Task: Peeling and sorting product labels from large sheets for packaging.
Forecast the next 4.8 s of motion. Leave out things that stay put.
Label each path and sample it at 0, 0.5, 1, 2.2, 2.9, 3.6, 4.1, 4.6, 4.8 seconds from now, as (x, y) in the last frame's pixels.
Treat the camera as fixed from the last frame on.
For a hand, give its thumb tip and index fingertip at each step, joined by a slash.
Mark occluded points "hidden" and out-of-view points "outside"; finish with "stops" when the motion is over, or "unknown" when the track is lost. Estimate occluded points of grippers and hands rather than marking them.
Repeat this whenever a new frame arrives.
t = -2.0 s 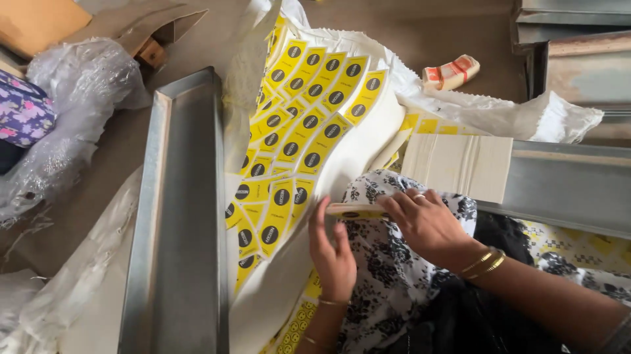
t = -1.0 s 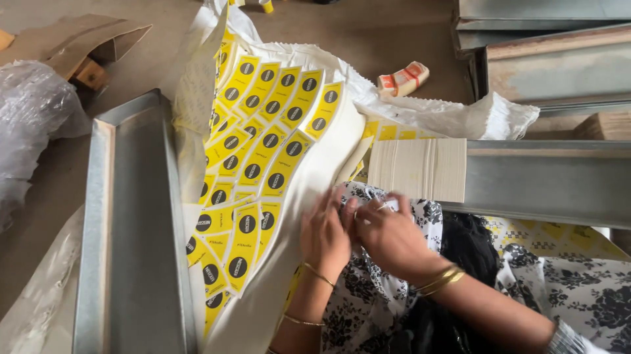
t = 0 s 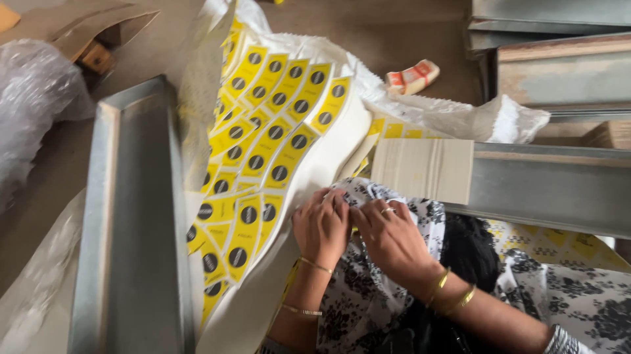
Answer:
stack of yellow paper labels: (355, 224) (347, 226) (350, 225) (386, 224) (496, 173) (478, 167) stops
left hand: (341, 200)/(339, 191) (303, 241)/(320, 201) (334, 222)/(337, 210) (385, 228)/(365, 193) (487, 145)/(504, 121) (472, 189)/(485, 144) (487, 207)/(486, 150) (482, 203)/(497, 157) (480, 196)/(492, 154)
right hand: (364, 225)/(356, 211) (384, 231)/(373, 213) (372, 234)/(366, 217) (437, 197)/(393, 184) (499, 172)/(504, 169) (485, 162)/(488, 155) (485, 169)/(484, 147) (486, 177)/(486, 147) (480, 175)/(480, 148)

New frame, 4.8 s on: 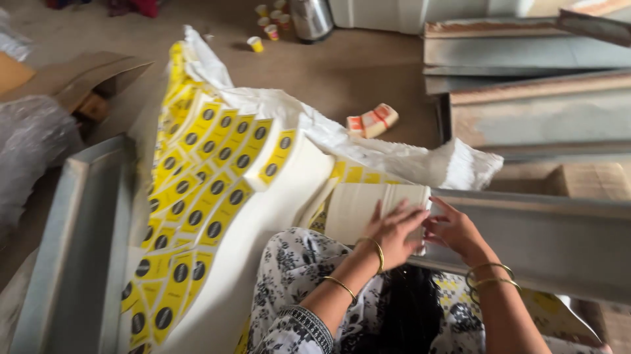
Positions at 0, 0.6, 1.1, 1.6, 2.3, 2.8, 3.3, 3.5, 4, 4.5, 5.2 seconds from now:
stack of yellow paper labels: hidden (259, 153) (247, 138) (245, 147) (224, 137) (234, 139) (238, 139) (214, 141) (247, 140) (241, 146) (246, 142)
left hand: (415, 251)/(424, 210) (272, 149)/(253, 129) (245, 142)/(241, 141) (218, 162)/(202, 147) (215, 167)/(194, 150) (213, 170)/(195, 151) (218, 173)/(193, 152) (220, 174)/(195, 153) (214, 168)/(194, 151) (219, 168)/(197, 150) (221, 168)/(197, 150)
right hand: (427, 226)/(428, 197) (387, 202)/(386, 183) (260, 113)/(260, 131) (240, 135)/(245, 134) (221, 145)/(221, 133) (229, 135)/(232, 130) (232, 131)/(236, 128) (216, 134)/(224, 132) (239, 85)/(255, 107) (221, 110)/(250, 114) (223, 108)/(245, 106)

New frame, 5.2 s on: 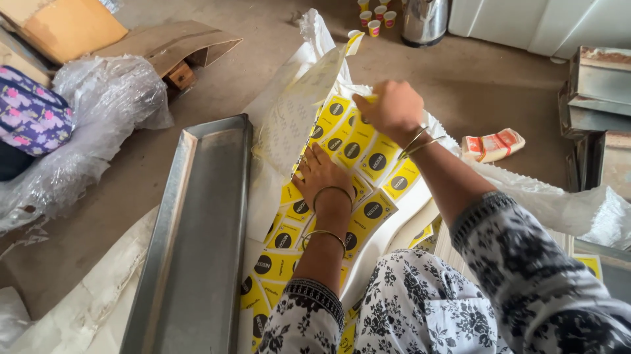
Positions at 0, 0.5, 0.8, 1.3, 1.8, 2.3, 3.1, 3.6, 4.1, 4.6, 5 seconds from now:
stack of yellow paper labels: (367, 143) (498, 205) (487, 318) (427, 320) (452, 320) (460, 318) (432, 310) (424, 315) (462, 318) (439, 313) (521, 305)
left hand: (335, 169)/(311, 144) (324, 169)/(317, 148) (455, 286)/(454, 270) (423, 316)/(413, 307) (430, 302)/(422, 308) (466, 312)/(448, 300) (384, 319)/(389, 274) (407, 310)/(391, 260) (423, 279)/(414, 258) (420, 319)/(407, 278) (478, 279)/(492, 273)
right hand: (352, 100)/(373, 101) (475, 133)/(487, 129) (455, 241)/(475, 250) (454, 303)/(448, 322) (483, 306)/(463, 296) (496, 308)/(467, 291) (443, 328)/(445, 298) (445, 325)/(430, 293) (512, 310)/(454, 279) (454, 324)/(447, 299) (511, 328)/(511, 290)

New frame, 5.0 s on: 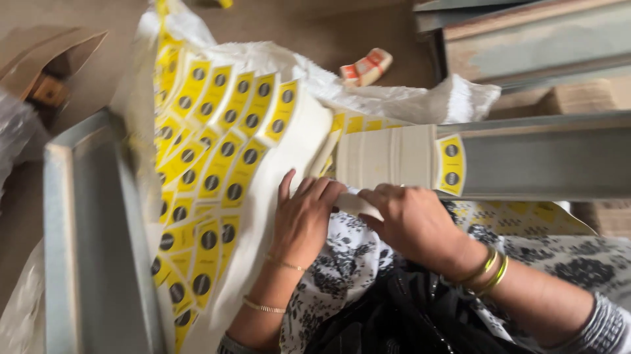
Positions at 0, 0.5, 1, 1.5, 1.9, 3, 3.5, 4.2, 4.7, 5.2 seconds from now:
stack of yellow paper labels: (357, 206) (561, 128) (543, 140) (541, 142) (475, 160) (431, 159) (431, 159) hidden hidden hidden
single yellow paper label: (452, 165) (453, 153) (466, 155) (462, 152) (427, 140) (465, 161) (431, 163) hidden hidden hidden
stack of yellow paper labels: hidden hidden hidden hidden hidden hidden hidden (256, 104) (257, 113) (246, 113)
left hand: (329, 197)/(339, 188) (488, 178)/(477, 152) (485, 190)/(491, 142) (494, 195)/(487, 142) (424, 162)/(414, 125) (421, 157)/(400, 132) (434, 193)/(436, 152) (268, 112)/(245, 93) (250, 105)/(242, 109) (243, 115)/(240, 116)
right hand: (365, 227)/(361, 196) (561, 136)/(578, 127) (538, 145)/(555, 140) (538, 145)/(554, 140) (477, 164)/(485, 158) (468, 156)/(472, 164) (440, 161)/(433, 146) (450, 139)/(450, 128) (276, 70)/(276, 77) (234, 95)/(236, 95)

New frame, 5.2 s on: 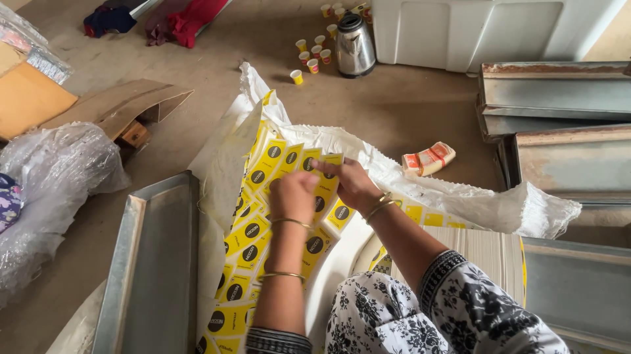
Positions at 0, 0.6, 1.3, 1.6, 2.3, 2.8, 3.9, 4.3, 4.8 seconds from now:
stack of yellow paper labels: (321, 179) (309, 185) (314, 184) (311, 180) (304, 185) (309, 180) (438, 229) (452, 326) (490, 296)
left hand: (318, 180)/(314, 180) (297, 217)/(270, 195) (319, 218)/(271, 197) (317, 216)/(269, 197) (315, 215)/(268, 197) (315, 213)/(270, 197) (317, 220)/(277, 201) (453, 321)/(444, 307) (490, 308)/(465, 298)
right hand: (317, 162)/(314, 160) (301, 188)/(303, 176) (322, 169)/(325, 168) (297, 131)/(321, 149) (280, 139)/(306, 152) (281, 141)/(304, 146) (423, 169)/(425, 163) (429, 252)/(452, 268) (489, 310)/(503, 311)

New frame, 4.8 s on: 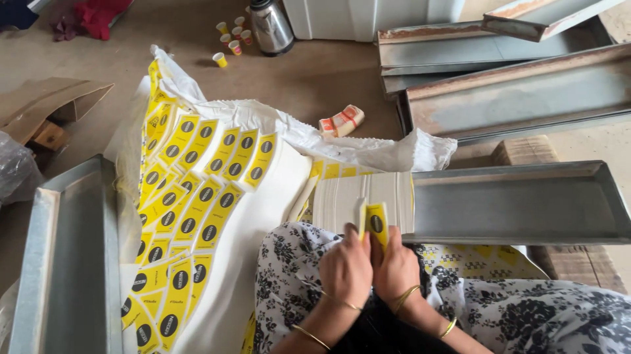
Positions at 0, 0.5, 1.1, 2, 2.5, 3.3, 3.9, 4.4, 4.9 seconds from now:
stack of yellow paper labels: (372, 226) (365, 242) (302, 259) (294, 271) (309, 275) (340, 228) (427, 202) (424, 199) (422, 200)
left hand: (368, 233)/(352, 231) (361, 227)/(363, 240) (281, 286)/(270, 253) (277, 266)/(256, 229) (287, 249)/(281, 237) (310, 222)/(333, 206) (414, 210)/(411, 189) (429, 234)/(422, 189) (404, 225)/(415, 189)
right hand: (374, 238)/(385, 238) (380, 241)/(370, 229) (315, 277)/(312, 246) (295, 283)/(292, 264) (317, 254)/(298, 244) (345, 246)/(348, 219) (426, 195)/(434, 197) (432, 185)/(432, 182) (430, 183)/(430, 179)

